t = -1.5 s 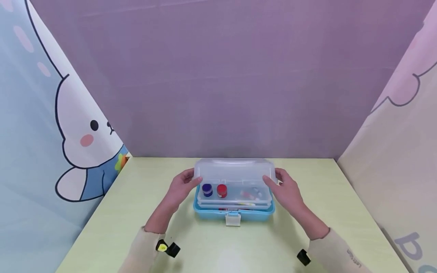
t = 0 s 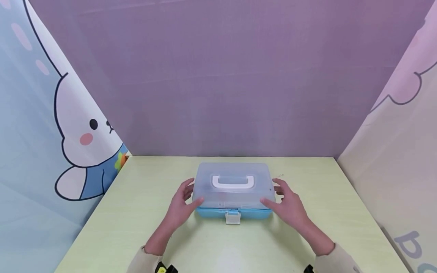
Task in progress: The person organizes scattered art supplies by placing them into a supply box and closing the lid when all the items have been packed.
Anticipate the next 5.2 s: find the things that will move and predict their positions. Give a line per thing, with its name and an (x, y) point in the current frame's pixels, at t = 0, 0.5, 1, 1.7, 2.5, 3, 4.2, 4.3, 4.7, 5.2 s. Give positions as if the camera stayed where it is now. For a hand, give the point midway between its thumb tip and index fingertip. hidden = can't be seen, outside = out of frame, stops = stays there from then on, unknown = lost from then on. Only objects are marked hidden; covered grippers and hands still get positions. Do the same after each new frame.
left hand: (197, 189) (199, 194) (204, 197) (217, 203) stops
right hand: (266, 189) (264, 193) (262, 195) (261, 197) (236, 224) (230, 220) (232, 221) (232, 222) (232, 213) (230, 215)

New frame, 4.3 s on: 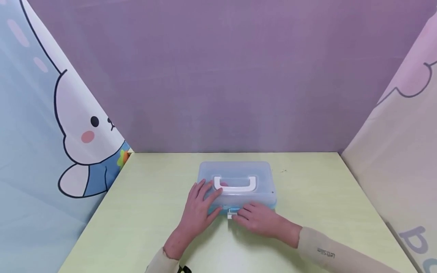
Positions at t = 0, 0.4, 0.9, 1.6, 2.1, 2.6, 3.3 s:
right hand: (236, 217) (236, 209) stops

